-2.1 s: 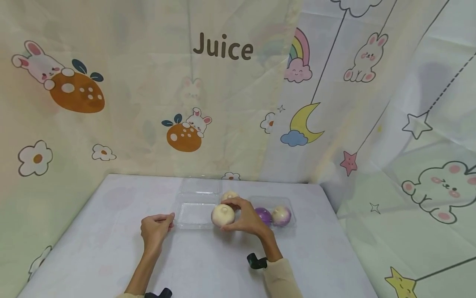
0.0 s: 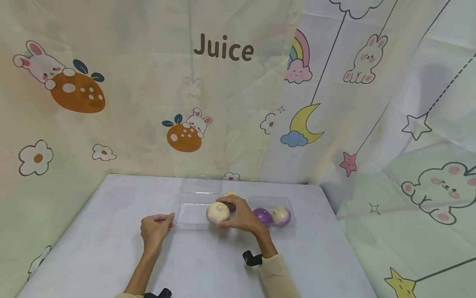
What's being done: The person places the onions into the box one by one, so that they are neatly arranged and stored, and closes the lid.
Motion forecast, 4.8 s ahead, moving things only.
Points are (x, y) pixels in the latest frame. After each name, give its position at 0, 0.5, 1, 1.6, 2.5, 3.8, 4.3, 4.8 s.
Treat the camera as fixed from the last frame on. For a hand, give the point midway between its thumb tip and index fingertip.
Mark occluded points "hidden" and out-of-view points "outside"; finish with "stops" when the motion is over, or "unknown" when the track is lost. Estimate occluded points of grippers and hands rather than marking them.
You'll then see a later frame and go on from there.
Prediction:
cream-white onion: (218, 214) (214, 213) (213, 212) (210, 212) (206, 211) (200, 211) (197, 210) (195, 211)
right hand: (217, 215) (213, 215) (212, 214) (210, 214) (205, 213) (198, 213) (196, 212) (194, 212)

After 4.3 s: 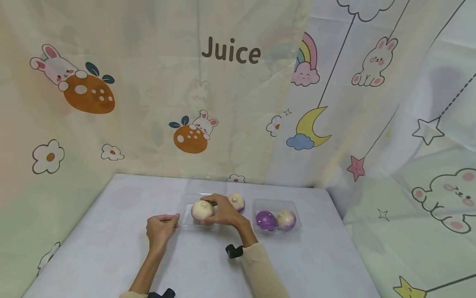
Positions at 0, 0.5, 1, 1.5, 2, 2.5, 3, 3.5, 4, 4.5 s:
cream-white onion: (202, 211) (200, 212) (199, 213) (197, 213) (196, 214) (194, 215) stops

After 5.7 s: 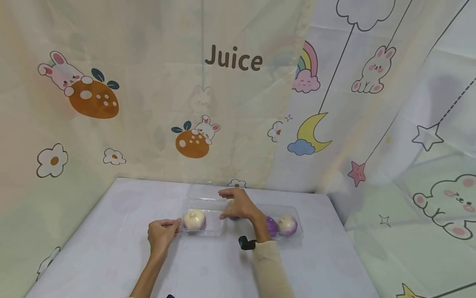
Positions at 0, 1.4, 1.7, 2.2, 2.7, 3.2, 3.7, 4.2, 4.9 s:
right hand: (220, 207) (235, 203) (237, 205) (238, 207) (238, 208) (239, 209) (238, 208) stops

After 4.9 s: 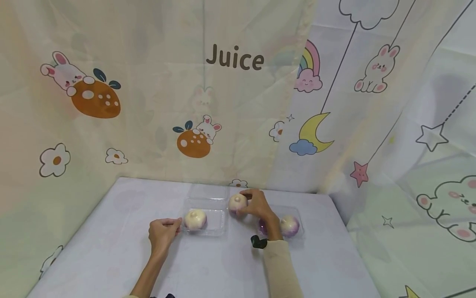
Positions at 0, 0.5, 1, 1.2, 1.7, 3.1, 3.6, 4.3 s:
white and purple onion: (238, 205) (240, 204) (240, 205) (240, 205) (239, 204) (234, 205) (230, 207) (224, 210)
right hand: (239, 204) (241, 204) (241, 205) (241, 205) (240, 205) (235, 206) (231, 207) (225, 210)

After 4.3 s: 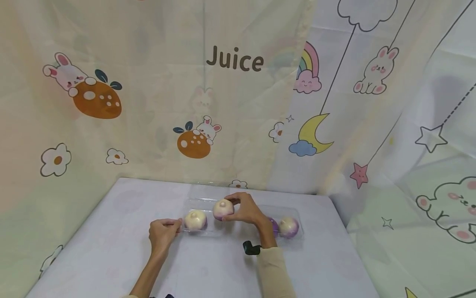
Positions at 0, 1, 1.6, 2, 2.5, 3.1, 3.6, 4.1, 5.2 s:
white and purple onion: (223, 210) (220, 213) (219, 214) (218, 215) (216, 218) stops
right hand: (224, 211) (220, 214) (218, 215) (215, 218) (215, 223) (216, 226) (216, 224) (218, 204) (231, 196)

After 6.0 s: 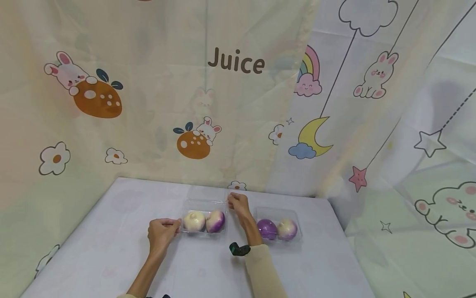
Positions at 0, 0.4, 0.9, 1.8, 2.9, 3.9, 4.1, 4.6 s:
clear plastic hinged box lid: (207, 195) (209, 193) (210, 191) (208, 194) (204, 203) (205, 209) stops
right hand: (231, 196) (232, 194) (234, 191) (232, 194) (230, 204) (229, 208) stops

